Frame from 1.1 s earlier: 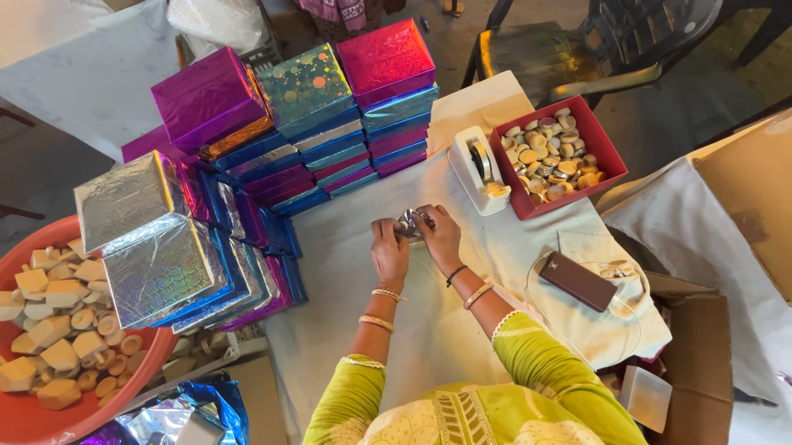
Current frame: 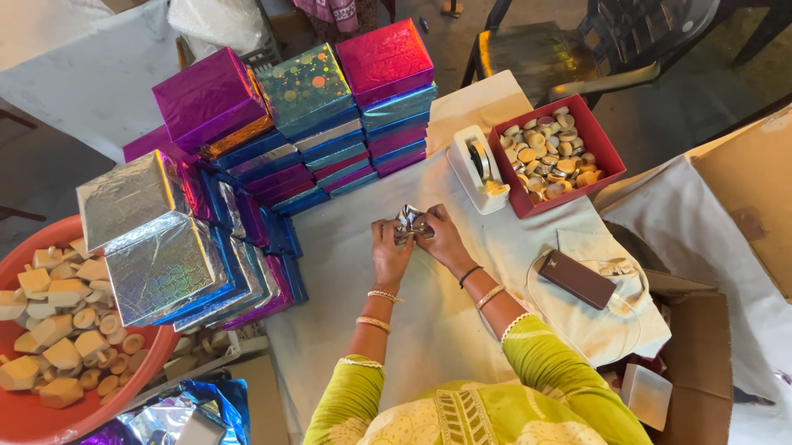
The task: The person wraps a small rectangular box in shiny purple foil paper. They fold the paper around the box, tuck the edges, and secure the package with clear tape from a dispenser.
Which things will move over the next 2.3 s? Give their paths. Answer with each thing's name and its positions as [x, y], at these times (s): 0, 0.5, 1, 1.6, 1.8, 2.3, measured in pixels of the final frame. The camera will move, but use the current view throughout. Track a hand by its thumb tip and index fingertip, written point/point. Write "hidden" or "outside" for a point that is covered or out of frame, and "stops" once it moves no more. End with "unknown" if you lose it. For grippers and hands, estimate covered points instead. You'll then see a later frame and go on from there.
left hand: [410, 236]/[400, 224] [402, 232]/[402, 227] [411, 234]/[405, 222] [411, 236]/[412, 229] stops
right hand: [417, 236]/[421, 222] [423, 229]/[419, 225] [421, 229]/[417, 223] [423, 231]/[413, 220] [424, 225]/[419, 211] [415, 213]/[410, 208]

